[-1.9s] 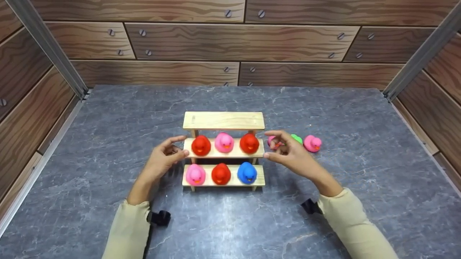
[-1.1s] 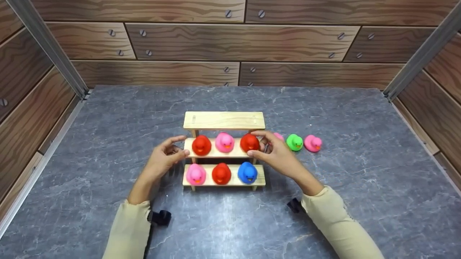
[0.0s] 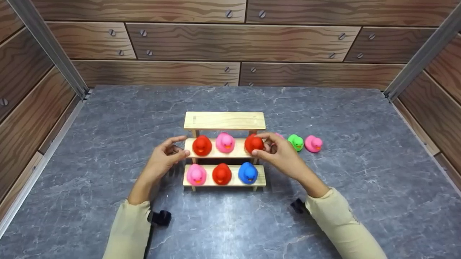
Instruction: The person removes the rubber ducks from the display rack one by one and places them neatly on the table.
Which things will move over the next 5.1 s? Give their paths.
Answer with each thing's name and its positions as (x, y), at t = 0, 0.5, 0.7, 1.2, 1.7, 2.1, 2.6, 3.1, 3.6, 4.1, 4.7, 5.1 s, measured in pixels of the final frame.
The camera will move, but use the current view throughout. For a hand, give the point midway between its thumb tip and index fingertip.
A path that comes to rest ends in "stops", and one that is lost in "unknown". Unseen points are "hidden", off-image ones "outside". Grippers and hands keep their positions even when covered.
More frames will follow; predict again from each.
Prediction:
red rubber duck: (254, 145) (271, 142) (278, 142) (280, 146) (280, 152) (279, 157) stops
right hand: (260, 149) (278, 147) (284, 147) (287, 151) (287, 157) (286, 161) (287, 163) (287, 162) (290, 159) (289, 156) (284, 151) (280, 149)

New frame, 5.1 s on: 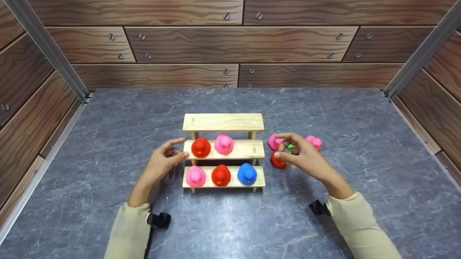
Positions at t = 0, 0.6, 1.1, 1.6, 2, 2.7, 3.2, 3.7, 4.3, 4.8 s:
pink rubber duck: (224, 145) (224, 145) (224, 145) (224, 145) (224, 145) (224, 145) (224, 144) (226, 146) (248, 146) (276, 146)
right hand: (279, 150) (273, 153) (266, 153) (255, 148) (244, 146) (232, 147) (232, 149) (235, 152) (258, 153) (285, 154)

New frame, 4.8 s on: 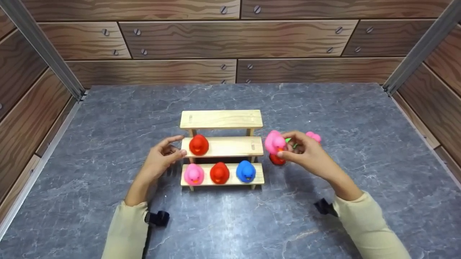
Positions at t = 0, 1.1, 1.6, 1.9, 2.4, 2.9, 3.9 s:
pink rubber duck: (275, 142) (303, 140) (300, 147) (299, 150) (300, 153) (299, 156) (297, 156)
right hand: (283, 151) (310, 147) (310, 154) (308, 157) stops

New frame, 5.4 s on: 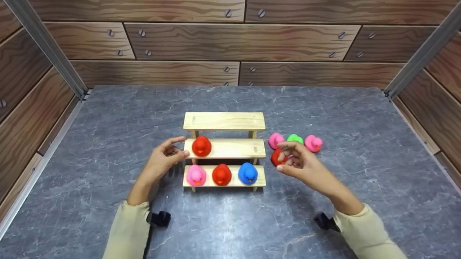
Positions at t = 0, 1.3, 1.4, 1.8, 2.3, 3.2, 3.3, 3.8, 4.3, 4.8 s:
right hand: (282, 160) (241, 153) (237, 153) (225, 151) (213, 150) (210, 147) (210, 147) (208, 150) (210, 150) (216, 151)

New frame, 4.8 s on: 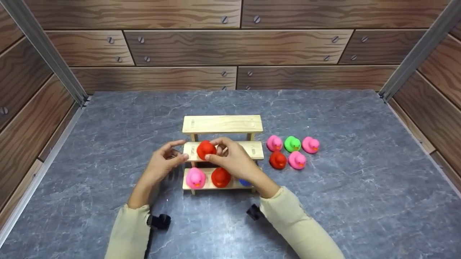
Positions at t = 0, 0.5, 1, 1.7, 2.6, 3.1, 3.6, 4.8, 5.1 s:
red rubber duck: (206, 150) (228, 150) (259, 146) (292, 142) (315, 144) (315, 149) (314, 155) (317, 160) (317, 160)
right hand: (215, 154) (238, 154) (268, 151) (299, 147) (323, 150) (322, 155) (321, 160) (324, 165) (323, 166)

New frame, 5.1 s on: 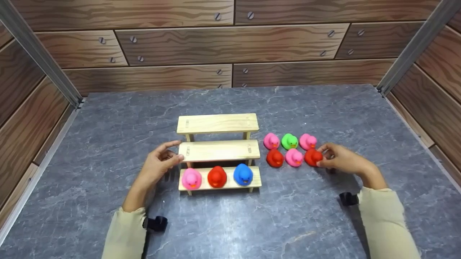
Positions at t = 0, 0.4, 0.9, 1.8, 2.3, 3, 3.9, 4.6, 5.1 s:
right hand: (321, 162) (321, 162) (325, 156) (310, 157) (300, 161) (285, 168) (263, 181) (252, 179) (251, 179)

